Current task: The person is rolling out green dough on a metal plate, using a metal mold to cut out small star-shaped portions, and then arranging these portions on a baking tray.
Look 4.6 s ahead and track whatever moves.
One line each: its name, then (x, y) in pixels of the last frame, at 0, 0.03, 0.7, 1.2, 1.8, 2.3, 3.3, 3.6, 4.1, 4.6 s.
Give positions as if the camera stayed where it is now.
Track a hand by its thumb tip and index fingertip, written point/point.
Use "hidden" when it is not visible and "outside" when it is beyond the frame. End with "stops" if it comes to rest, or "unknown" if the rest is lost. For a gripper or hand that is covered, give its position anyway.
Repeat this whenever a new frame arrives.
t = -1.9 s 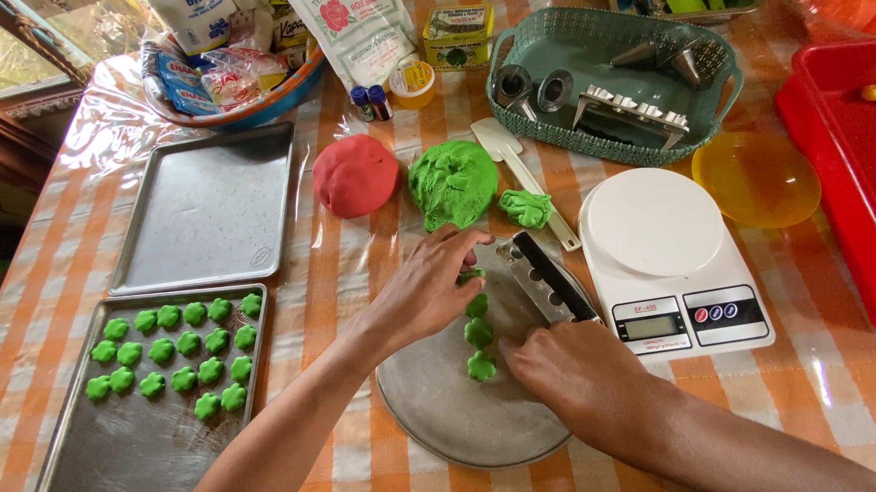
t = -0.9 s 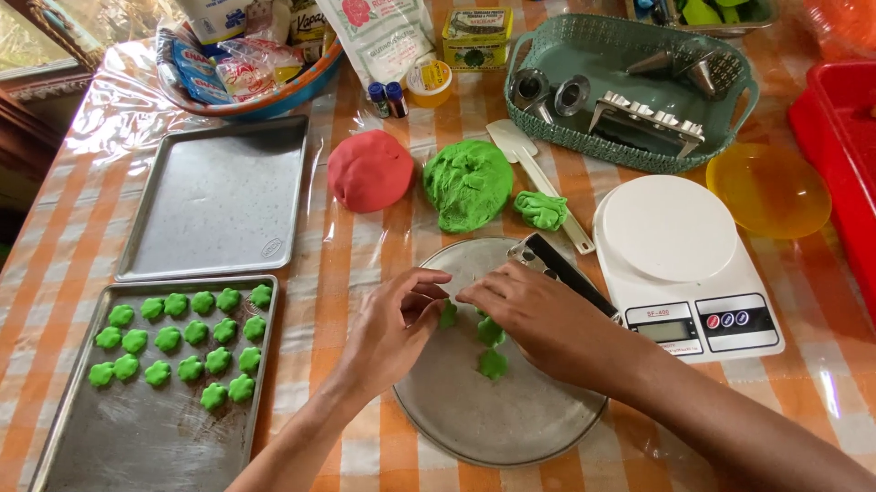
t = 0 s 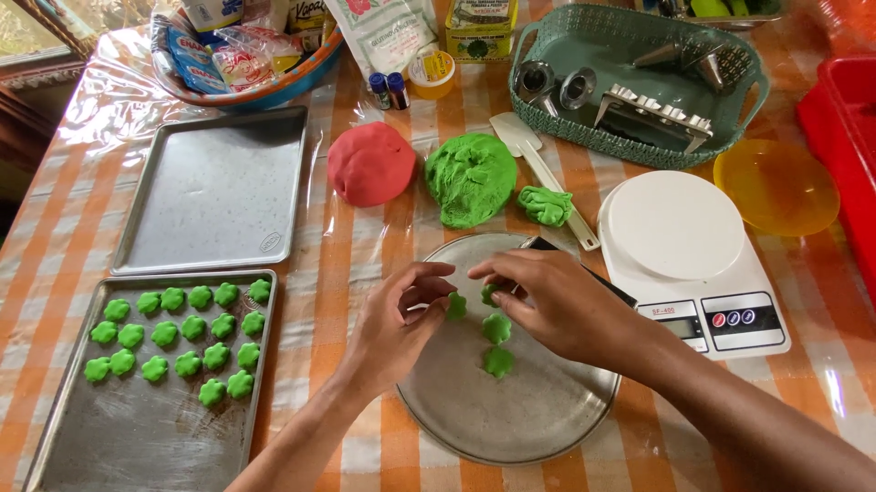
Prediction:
green flower-shaped dough piece: (456, 306) (456, 306) (455, 303) (452, 302) (444, 293) (351, 323) (144, 402) (148, 401) (139, 403) (139, 403)
green flower-shaped dough piece: (491, 294) (489, 294) (478, 296) (476, 300) (479, 285) (407, 315) hidden hidden (181, 398) (181, 398)
left hand: (446, 303)/(453, 270) (444, 301)/(451, 269) (446, 298)/(452, 266) (412, 264)/(441, 261) (384, 254)/(421, 254) (328, 312)/(341, 279) (139, 395)/(130, 374) (139, 392)/(132, 365) (112, 392)/(103, 366) (400, 356)/(402, 344)
right hand: (495, 297)/(473, 285) (494, 295)/(472, 277) (486, 295)/(468, 266) (499, 254)/(470, 267) (532, 221)/(496, 250) (408, 311)/(410, 278) (162, 390)/(144, 373) (167, 397)/(146, 383) (182, 381)/(157, 372) (444, 307)/(434, 297)

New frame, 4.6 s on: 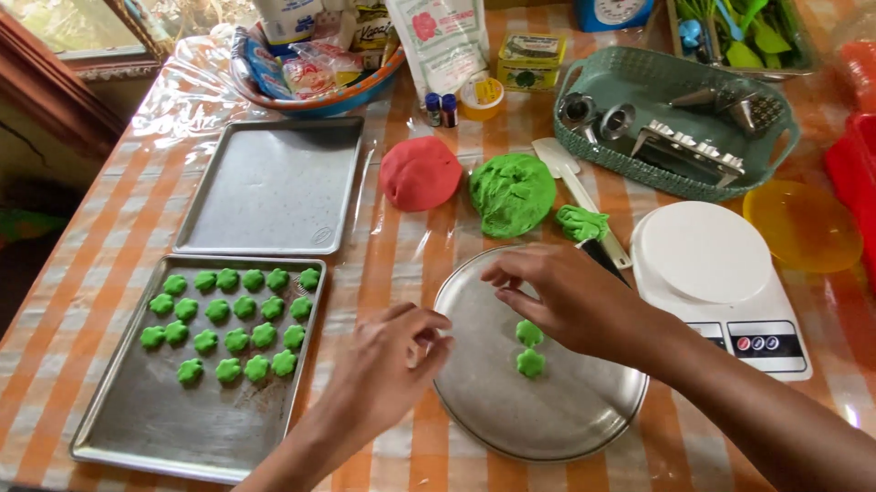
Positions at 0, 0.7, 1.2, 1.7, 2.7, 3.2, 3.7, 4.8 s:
green flower-shaped dough piece: (530, 332) (535, 333) (549, 337) (562, 328) (545, 313) (540, 313) (529, 312) hidden
green flower-shaped dough piece: (530, 362) (538, 362) (542, 367) (543, 373) (516, 310) (507, 313) (503, 311) (157, 369)
left hand: (450, 342)/(451, 333) (543, 380)/(531, 356) (554, 387)/(534, 361) (550, 387)/(555, 355) (489, 290)/(492, 306) (484, 289)/(492, 296) (474, 283)/(484, 290) (134, 358)/(131, 353)
right hand: (495, 300)/(486, 291) (546, 347)/(513, 317) (553, 350)/(516, 322) (561, 339)/(534, 312) (571, 274)/(547, 279) (570, 272)/(543, 284) (555, 273)/(530, 285) (176, 347)/(170, 342)

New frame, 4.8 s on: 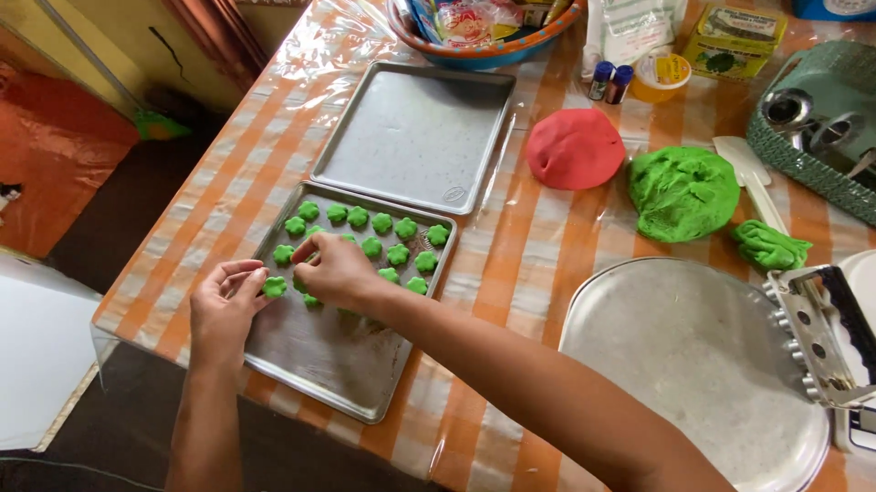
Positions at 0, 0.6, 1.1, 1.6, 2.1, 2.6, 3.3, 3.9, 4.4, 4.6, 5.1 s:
metal mold with black handle: (825, 335) (825, 335) (825, 335) (825, 335) (804, 344) (796, 337) outside outside outside stops
small green dough lump: (771, 246) (771, 246) (771, 246) (771, 246) (771, 246) (771, 246) (771, 246) (771, 246) (771, 246) (744, 242) (735, 307)
left hand: (260, 272)/(258, 266) (254, 268)/(258, 255) (245, 261)/(256, 250) (280, 246)/(280, 227) (634, 326)/(641, 276) (684, 412)/(690, 289) (676, 414)/(692, 295) (673, 407)/(683, 291) (679, 412)/(689, 290) (683, 412)/(690, 289) (675, 418)/(702, 294)
right hand: (299, 272)/(292, 265) (274, 271)/(270, 273) (293, 256)/(278, 252) (501, 221)/(483, 210) (829, 301)/(842, 278) (830, 330)/(843, 295) outside outside (760, 262)/(758, 216) (746, 272)/(737, 222) (730, 335)/(712, 293)

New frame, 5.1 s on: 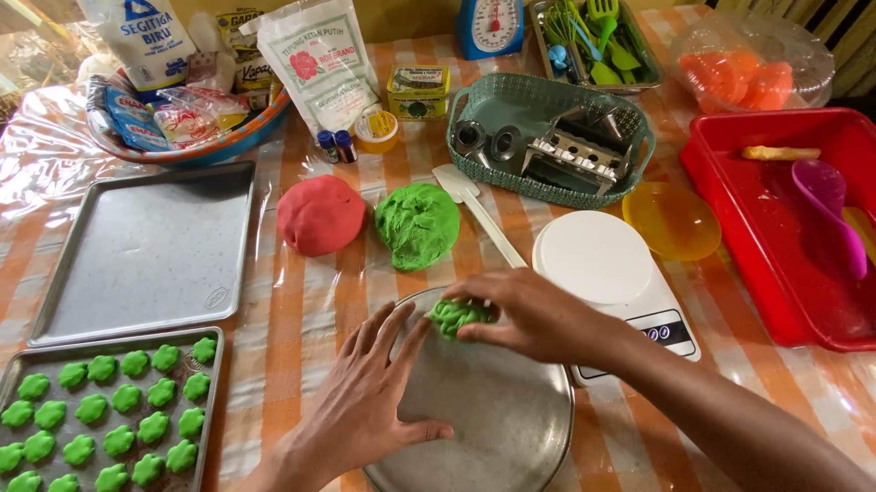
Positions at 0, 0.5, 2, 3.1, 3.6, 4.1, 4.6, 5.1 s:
small green dough lump: (458, 316) (454, 367) (456, 364) (505, 335) (628, 222) (604, 247) stops
left hand: (457, 432)/(433, 315) (456, 384)/(455, 347) (454, 387)/(454, 343) (483, 411)/(477, 362) (460, 383)/(463, 346) (451, 374)/(449, 346) (446, 372)/(417, 388) (434, 358)/(407, 375)
right hand: (463, 341)/(441, 311) (618, 339)/(642, 341) (663, 333)/(696, 326) (488, 365)/(475, 336) (604, 244)/(625, 215) (581, 247)/(596, 221) (629, 176)/(662, 203) (574, 220)/(593, 227)

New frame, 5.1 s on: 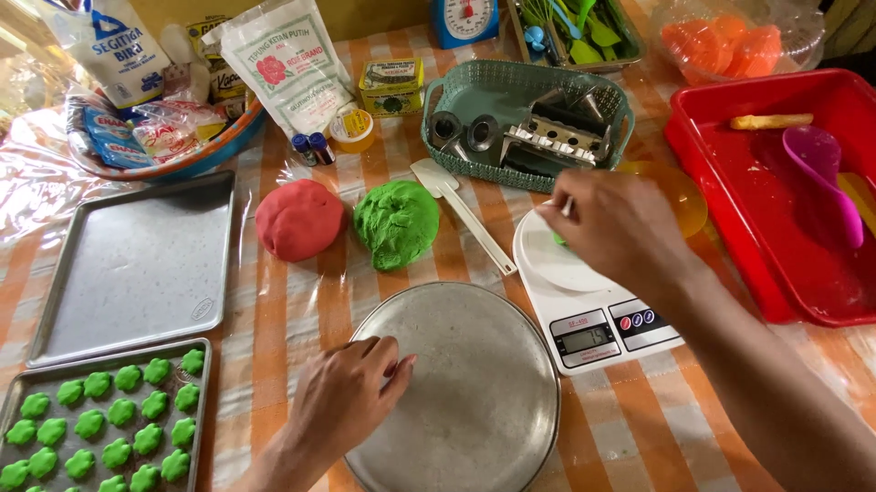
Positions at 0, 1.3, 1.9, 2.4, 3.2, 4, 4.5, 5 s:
white spatula: (464, 215) (402, 242) (390, 261) (411, 267) (499, 108) (560, 68) (560, 70) (553, 77)
green dough chunk: hidden hidden (373, 267) (360, 267) (418, 252) (563, 262) stops
left hand: (411, 358)/(384, 377) (381, 265)/(364, 262) (367, 284)/(361, 274) (353, 284)/(344, 285) (423, 271)/(424, 239) (368, 290)/(379, 305) (367, 304)/(364, 323) (364, 305)/(363, 325)
right hand: (541, 210)/(562, 215) (446, 276)/(432, 248) (456, 287)/(418, 259) (471, 287)/(441, 263) (547, 169)/(543, 126) (597, 124)/(595, 93) (598, 123)/(596, 104) (593, 129)/(586, 110)

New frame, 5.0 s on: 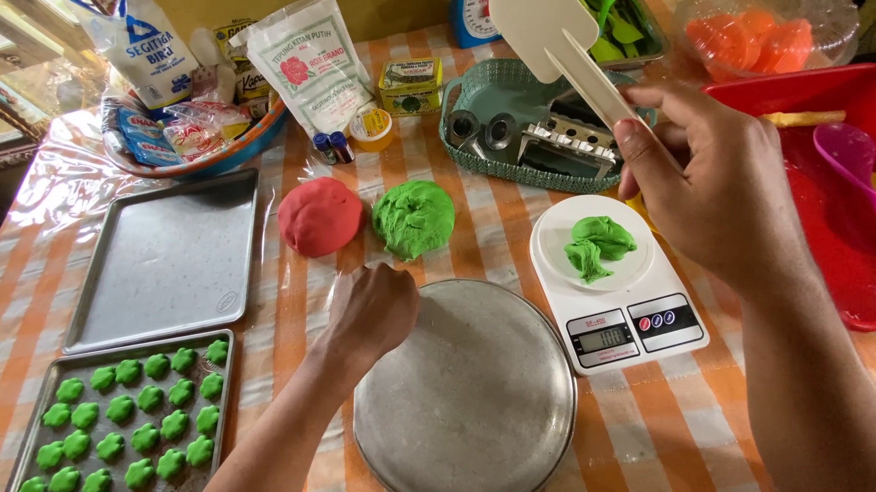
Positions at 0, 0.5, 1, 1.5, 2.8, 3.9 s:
small green dough lump: (604, 235) (604, 235) (604, 235) (604, 235) (598, 240) (445, 315)
white spatula: (582, 72) (559, 117) (500, 191) (475, 208) (476, 218) (476, 218)
left hand: (385, 299)/(384, 319) (395, 295)/(385, 320) (408, 297)/(395, 308) (410, 298)/(395, 307) (406, 295)/(391, 320) (394, 253)/(431, 270)
right hand: (621, 125)/(614, 107) (601, 162)/(593, 115) (546, 242)/(515, 208) (505, 249)/(478, 227) (588, 246)/(586, 229) (451, 258)/(413, 225)

